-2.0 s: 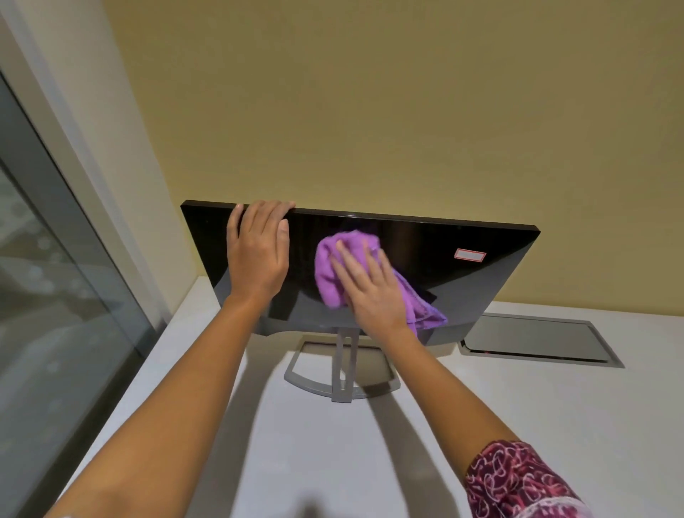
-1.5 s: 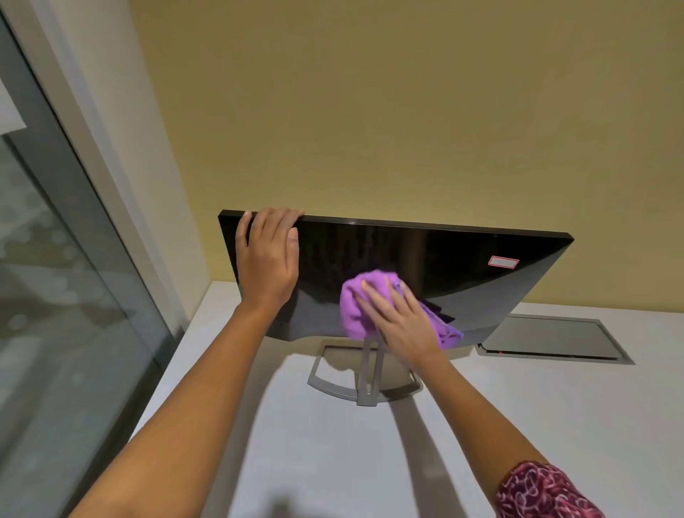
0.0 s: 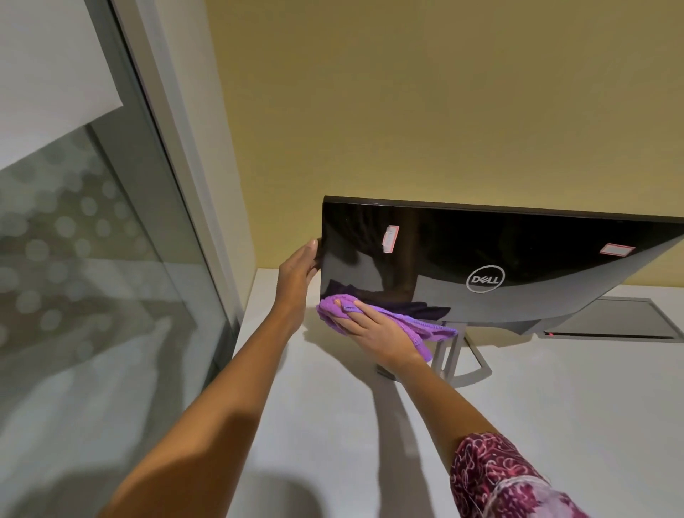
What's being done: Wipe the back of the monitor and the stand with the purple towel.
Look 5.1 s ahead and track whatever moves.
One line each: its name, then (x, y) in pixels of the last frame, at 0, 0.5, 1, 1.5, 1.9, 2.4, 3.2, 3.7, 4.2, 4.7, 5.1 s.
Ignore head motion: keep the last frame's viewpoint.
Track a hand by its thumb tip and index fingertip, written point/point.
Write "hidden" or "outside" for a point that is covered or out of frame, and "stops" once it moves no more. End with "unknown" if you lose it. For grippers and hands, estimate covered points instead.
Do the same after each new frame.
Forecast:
purple towel: (383, 324) (375, 326) (401, 332) (393, 357) (363, 341) (382, 335) (375, 361) (352, 378) (399, 262) (372, 237) (408, 312)
left hand: (317, 244)/(325, 238) (319, 247)/(326, 252) (318, 246)/(328, 255) (319, 246)/(327, 251) (320, 247)/(326, 250) (320, 247)/(326, 248) (320, 248)/(328, 260) (321, 248)/(329, 254) (320, 247)/(332, 258) (319, 254)/(333, 247) (300, 246)/(320, 244)
right hand: (375, 335)/(339, 313) (343, 336)/(311, 317) (379, 348)/(346, 328) (409, 336)/(430, 325) (392, 318)/(412, 318) (419, 320)/(438, 322) (404, 338)/(411, 328) (377, 340)/(379, 329) (373, 248)/(399, 213) (353, 238)/(344, 197) (396, 320)/(356, 296)

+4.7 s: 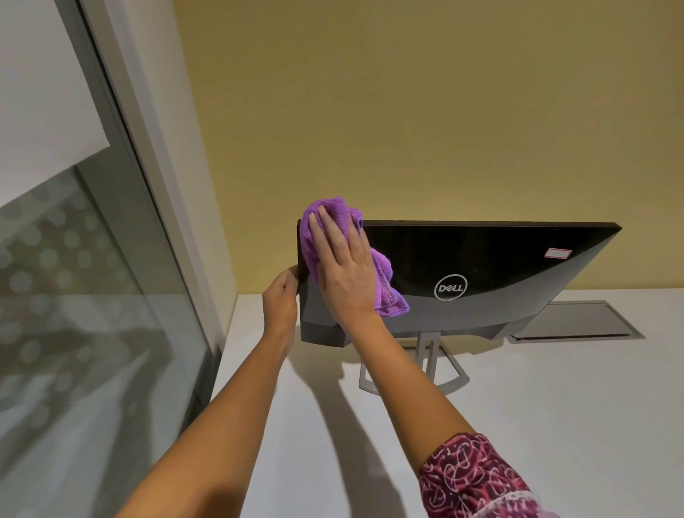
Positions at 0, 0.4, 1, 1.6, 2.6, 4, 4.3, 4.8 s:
purple towel: (344, 254) (384, 324) (386, 268) (525, 277) (494, 262) (528, 267) (601, 267) (528, 265)
left hand: (296, 274)/(309, 266) (277, 267)/(297, 264) (287, 272)/(293, 268) (303, 265)/(285, 260) (433, 221)/(418, 220) (432, 223)/(416, 224) (432, 223)/(418, 223) (442, 226)/(427, 224)
right hand: (327, 257)/(315, 219) (374, 333)/(334, 312) (365, 274)/(356, 235) (529, 261)/(563, 239) (463, 262)/(469, 223) (518, 225)/(506, 218) (583, 230)/(561, 219) (511, 243)/(503, 219)

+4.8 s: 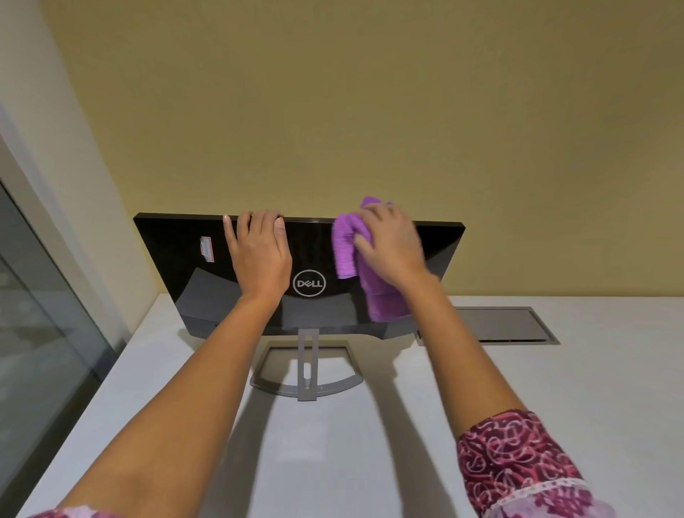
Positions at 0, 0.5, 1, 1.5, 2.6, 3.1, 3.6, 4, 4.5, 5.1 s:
purple towel: (372, 260) (381, 320) (351, 266) (374, 292) (388, 318) (380, 337) (337, 339) (322, 352) (351, 355) (318, 356)
left hand: (272, 219)/(273, 219) (272, 220)/(272, 221) (273, 220)/(274, 218) (276, 222)/(273, 216) (318, 223)/(314, 214) stops
right hand: (351, 238)/(351, 215) (378, 336)/(341, 321) (329, 277)/(326, 236) (367, 295)/(379, 256) (423, 312)/(434, 312) (412, 323)/(423, 324) (347, 328)/(361, 329) (319, 346)/(329, 334) (370, 343)/(391, 349) (327, 341)/(330, 337)

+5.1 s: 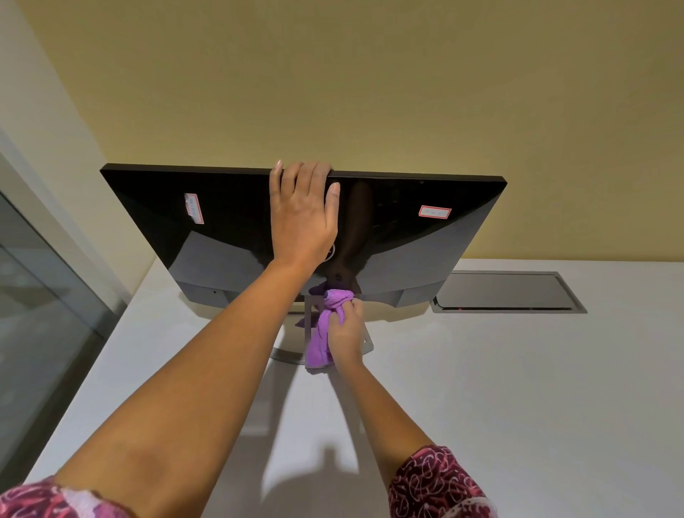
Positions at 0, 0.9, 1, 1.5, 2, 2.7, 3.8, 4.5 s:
purple towel: (326, 326) (394, 310) (373, 318) (327, 334) (331, 326) (324, 347) (338, 380) (341, 397)
left hand: (328, 181)/(321, 167) (328, 181)/(319, 166) (328, 181)/(319, 166) (328, 183)/(321, 168) (324, 184)/(319, 169) (326, 193)/(318, 161) stops
right hand: (335, 310)/(338, 305) (406, 298)/(420, 292) (386, 305)/(401, 299) (320, 317)/(332, 303) (314, 331)/(320, 306) (311, 373)/(308, 347) (324, 383)/(310, 351) (332, 383)/(331, 371)

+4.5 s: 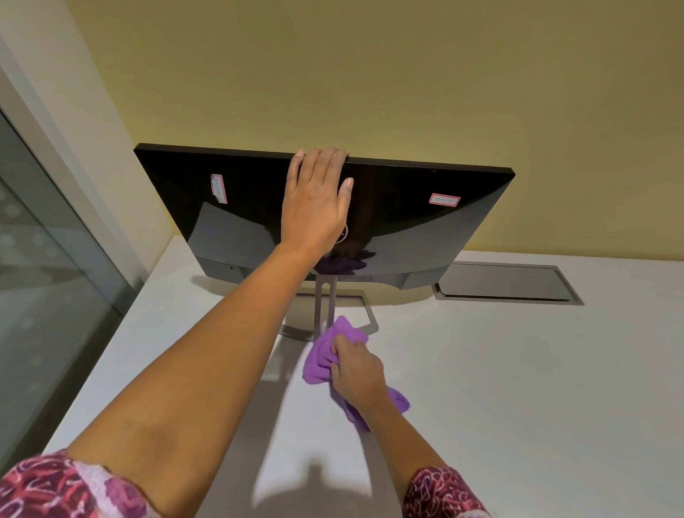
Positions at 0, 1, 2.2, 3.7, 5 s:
purple towel: (348, 368) (345, 360) (371, 337) (378, 362) (336, 386)
left hand: (344, 175)/(337, 149) (343, 175)/(336, 151) (343, 178)/(335, 147) (345, 180)/(336, 148) (268, 360)/(265, 348)
right hand: (341, 355)/(340, 345) (327, 357)/(323, 338) (374, 312)/(379, 299) (373, 343)/(373, 321) (335, 343)/(334, 339)

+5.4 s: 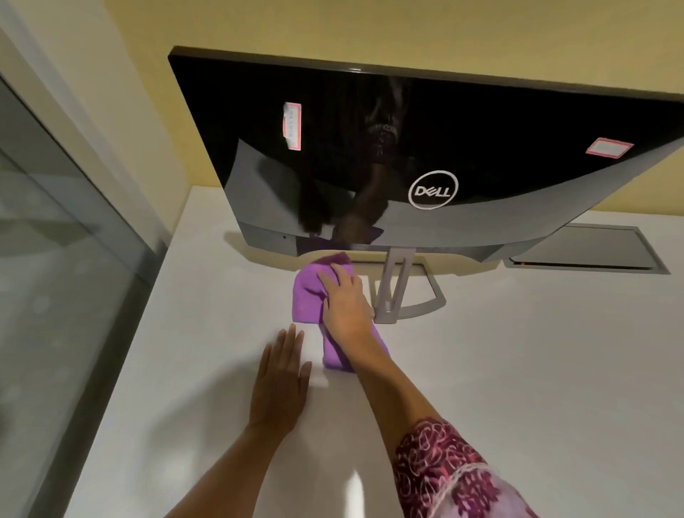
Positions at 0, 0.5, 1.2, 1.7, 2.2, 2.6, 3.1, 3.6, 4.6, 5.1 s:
purple towel: (331, 308) (354, 340) (328, 320) (355, 335) (372, 348) (429, 314) (417, 347) (409, 349) (508, 134) (624, 145)
left hand: (307, 354)/(298, 338) (302, 357)/(297, 337) (302, 353)/(299, 337) (301, 356)/(297, 337) (299, 360)/(295, 335) (300, 360)/(295, 333) (301, 361)/(295, 332) (299, 351)/(294, 337) (308, 84)/(289, 45) (304, 86)/(287, 49)
right hand: (321, 296)/(324, 268) (335, 336)/(332, 302) (329, 288)/(333, 273) (340, 332)/(340, 287) (400, 301)/(393, 297) (431, 298)/(437, 275) (398, 332)/(410, 294) (436, 314)/(421, 294) (520, 120)/(517, 59) (623, 113)/(637, 69)

